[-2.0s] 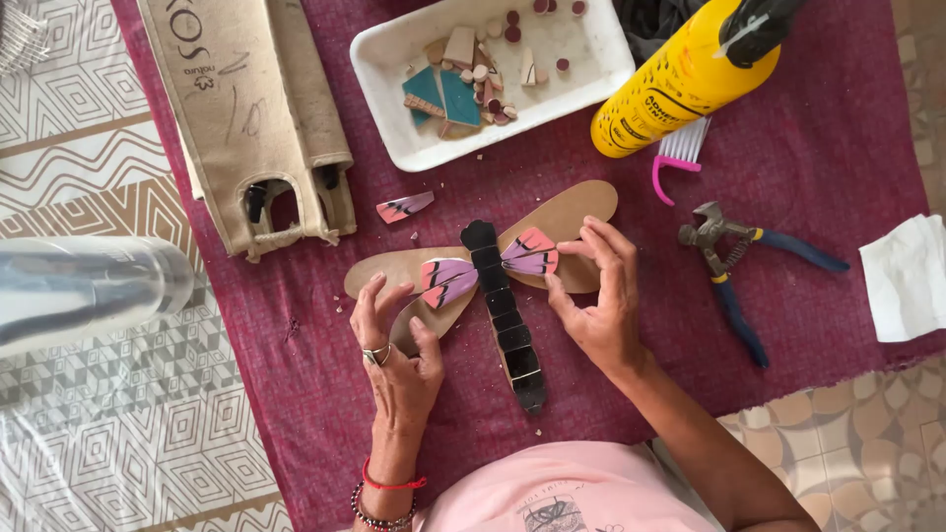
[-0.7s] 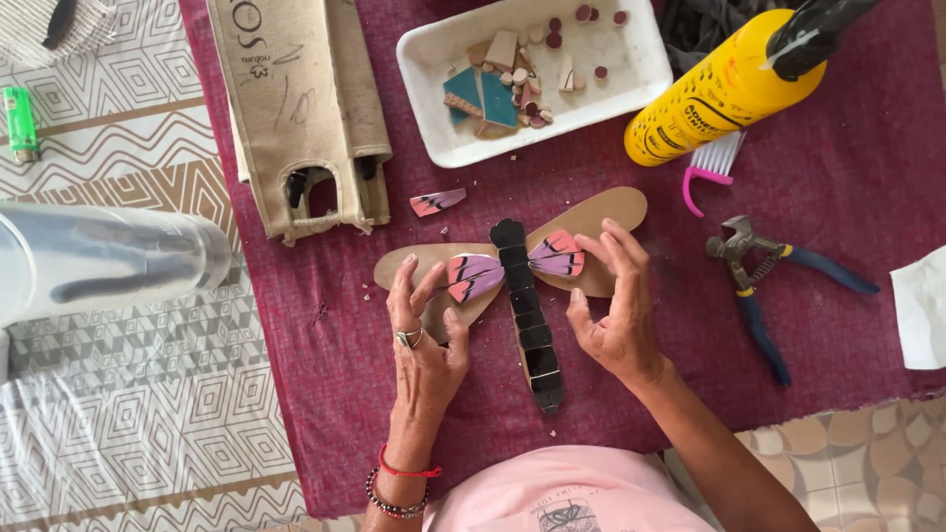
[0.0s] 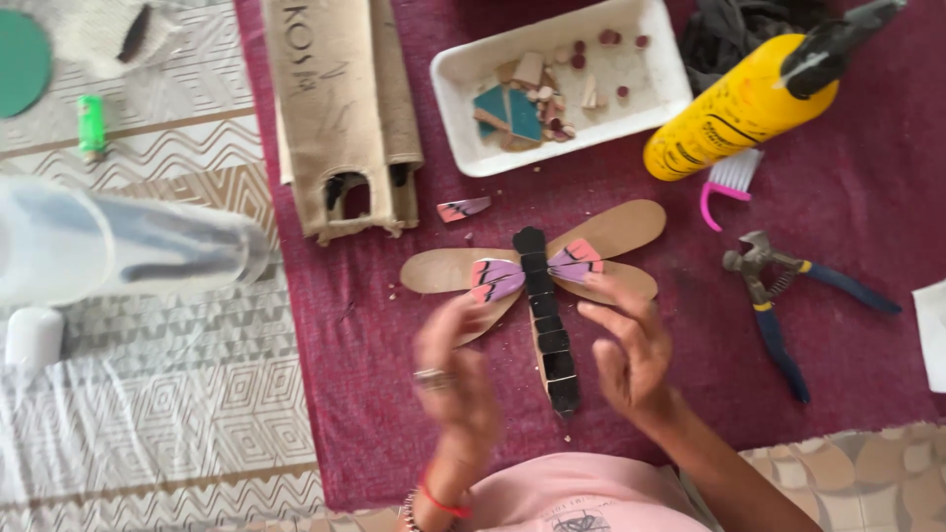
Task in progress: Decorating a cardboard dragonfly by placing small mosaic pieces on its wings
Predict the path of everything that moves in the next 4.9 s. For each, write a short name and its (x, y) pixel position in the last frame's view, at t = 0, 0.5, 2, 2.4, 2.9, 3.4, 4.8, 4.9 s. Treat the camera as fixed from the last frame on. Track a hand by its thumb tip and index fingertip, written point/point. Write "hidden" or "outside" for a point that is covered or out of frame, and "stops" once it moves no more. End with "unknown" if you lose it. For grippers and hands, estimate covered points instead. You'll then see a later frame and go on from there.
yellow glue bottle: (739, 108) (739, 108) (737, 91) (760, 63) stops
white foam tray of mosaic pieces: (560, 81) (560, 81) (560, 81) (562, 71) (551, 66) (546, 82) (540, 120) (540, 120)
round maroon mosaic tile: (578, 61) (578, 61) (578, 61) (578, 61) (578, 61) (578, 61) (584, 91) (584, 93)
left hand: (467, 351)/(470, 303) (652, 492)/(599, 324) (441, 212)/(377, 170) (380, 264)/(398, 216) (461, 209)/(490, 156) (411, 232)/(387, 194) (420, 226)/(416, 177) (420, 226)/(413, 183)
right hand: (604, 341)/(584, 301) (676, 327)/(580, 211) (662, 134)/(753, 79) (680, 105)/(839, 65) (603, 138)/(588, 122) (579, 134)/(564, 133) (548, 103)/(559, 91) (559, 98)/(564, 92)

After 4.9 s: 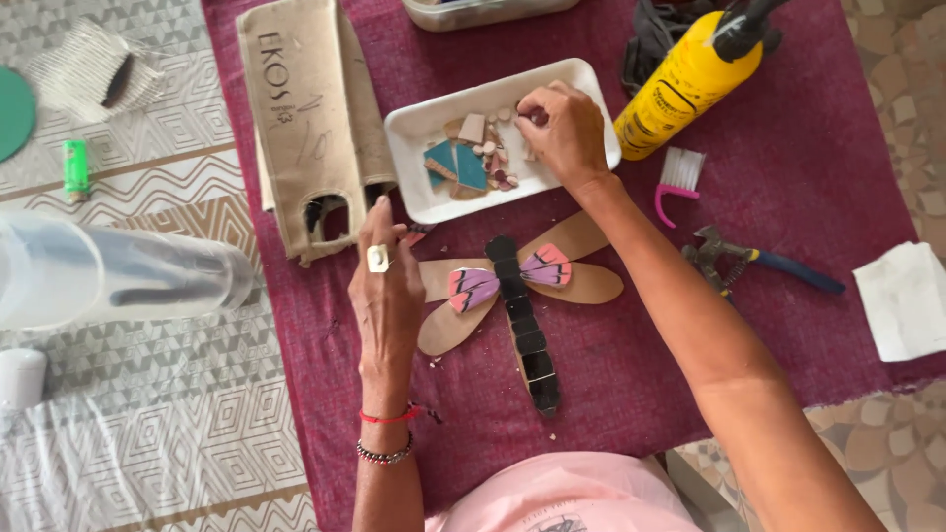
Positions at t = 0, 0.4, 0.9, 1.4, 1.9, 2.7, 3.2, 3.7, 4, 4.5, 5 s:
round maroon mosaic tile: (535, 117) (581, 209) (589, 223) stops
round maroon mosaic tile: (576, 113) (576, 113) (576, 113) (576, 113) (576, 113) (574, 148) (595, 178) (615, 205) (611, 210) stops
left hand: (395, 247)/(385, 206) (410, 258)/(379, 233) (418, 259)/(390, 233) (415, 258)/(388, 233) (382, 271)/(362, 242) (382, 274)/(361, 245) (388, 272)/(369, 244) stops
right hand: (516, 124)/(519, 118) (579, 220)/(601, 165) (588, 232)/(630, 170) (597, 223)/(629, 167) (565, 173)/(573, 114) (565, 162)/(569, 108) (602, 215)/(607, 168) (621, 226)/(634, 164) (604, 229)/(625, 178) (599, 224)/(618, 180) (585, 233)/(597, 184)

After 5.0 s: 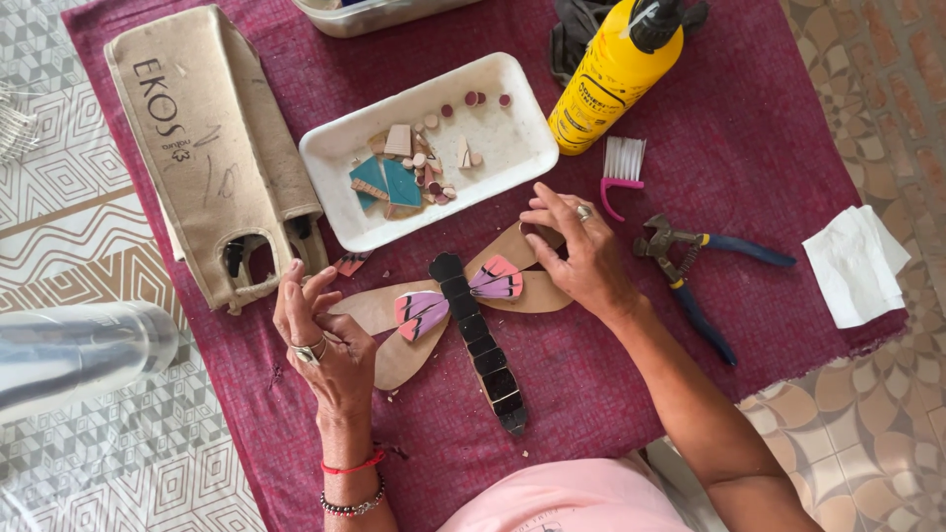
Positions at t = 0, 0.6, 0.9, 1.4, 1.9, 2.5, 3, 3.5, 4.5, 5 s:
round maroon mosaic tile: (544, 218) (545, 218) (548, 221) (544, 232) (541, 248) stops
round maroon mosaic tile: (470, 99) (470, 99) (470, 99) (470, 99) (470, 99) (470, 99) (470, 99) (477, 124) (535, 227) (529, 228)
right hand: (529, 234)/(533, 184) (555, 229)/(560, 177) (545, 229)/(560, 179) (535, 235)/(556, 189) (537, 250)/(562, 196) (540, 245)/(553, 198) (495, 127)/(485, 58) (480, 130)/(471, 80) (544, 228)/(545, 175) (542, 224)/(535, 181)

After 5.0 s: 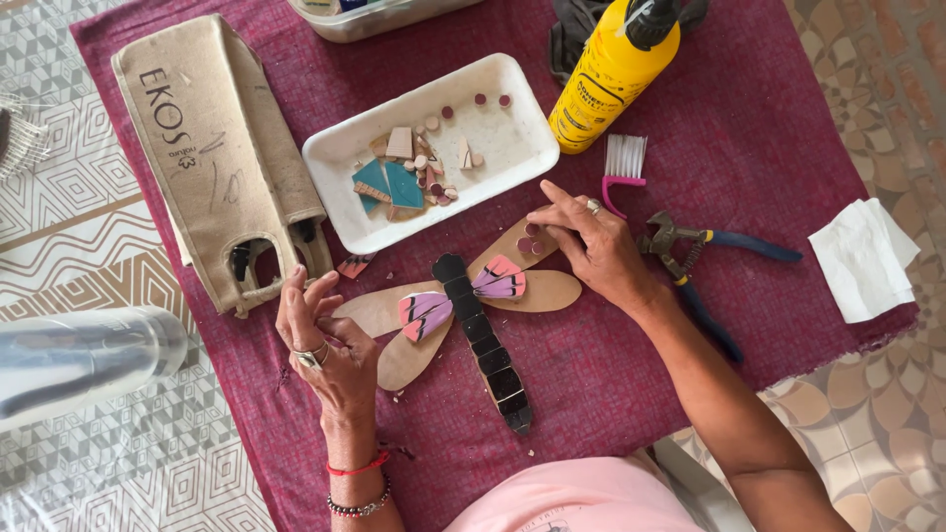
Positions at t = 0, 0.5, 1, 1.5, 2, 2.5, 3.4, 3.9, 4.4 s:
left hand: (318, 309)/(287, 284) (314, 315)/(280, 288) (300, 329)/(268, 304) (294, 329)/(261, 307) (295, 328)/(262, 306) (281, 335)/(234, 305) (304, 348)/(256, 317) (312, 349)/(283, 306) (319, 349)/(288, 310)
right hand: (545, 225)/(536, 183) (540, 168)/(535, 113) (484, 108)/(473, 76) (490, 105)/(476, 93) (467, 107)/(450, 93) (423, 143)/(427, 141) (439, 173)/(437, 154) (429, 195)/(424, 184) (458, 171)/(450, 166)

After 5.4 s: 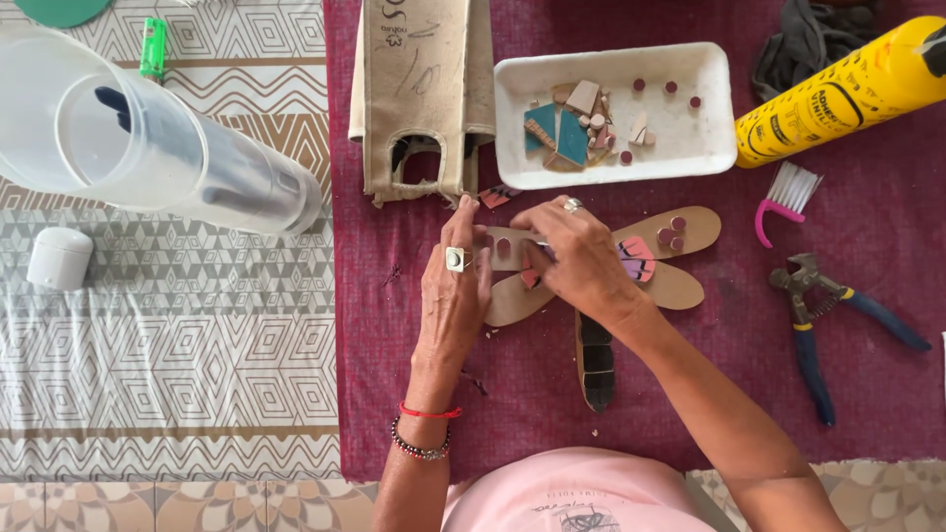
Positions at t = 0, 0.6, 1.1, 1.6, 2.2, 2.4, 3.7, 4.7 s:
round maroon mosaic tile: (528, 245) (512, 245) (499, 245) stops
round maroon mosaic tile: (625, 157) (625, 157) (625, 157) (625, 157) (512, 243) (486, 263) stops
left hand: (484, 251)/(472, 201) (482, 250)/(469, 202) (458, 261)/(461, 206) (440, 258)/(419, 220) (427, 257)/(402, 210) (430, 254)/(407, 204) (469, 262)/(452, 200) (469, 277)/(481, 209)
right hand: (522, 246)/(516, 236) (515, 247)/(504, 200) (757, 115)/(762, 84) (649, 158)/(641, 127) (525, 233)/(532, 216) (489, 265)/(476, 234) (522, 240)/(509, 199) (701, 250)/(727, 211)

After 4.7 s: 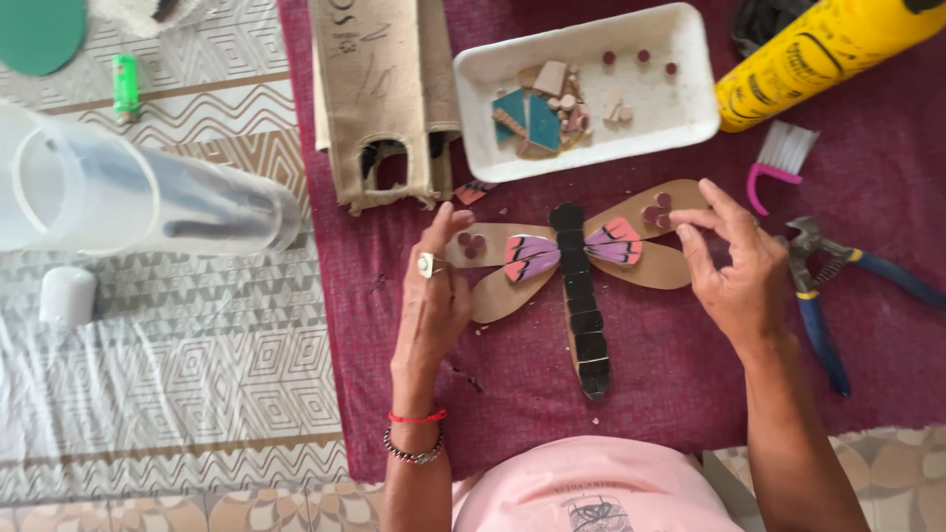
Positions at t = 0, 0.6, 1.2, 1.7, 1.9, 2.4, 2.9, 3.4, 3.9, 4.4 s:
left hand: (447, 276)/(446, 208) (444, 266)/(416, 199) (449, 255)/(401, 198) (442, 259)/(398, 197) (441, 256)/(397, 196) (445, 253)/(399, 196) (434, 256)/(387, 197) (439, 257)/(395, 197) (404, 255)/(368, 201) (438, 254)/(391, 219)
right hand: (683, 226)/(704, 183) (509, 269)/(492, 226) (476, 258)/(447, 211) (485, 249)/(468, 198) (482, 246)/(464, 193) (472, 246)/(456, 196) (470, 267)/(454, 215) (468, 260)/(462, 206) (587, 212)/(582, 193) (701, 229)/(752, 171)

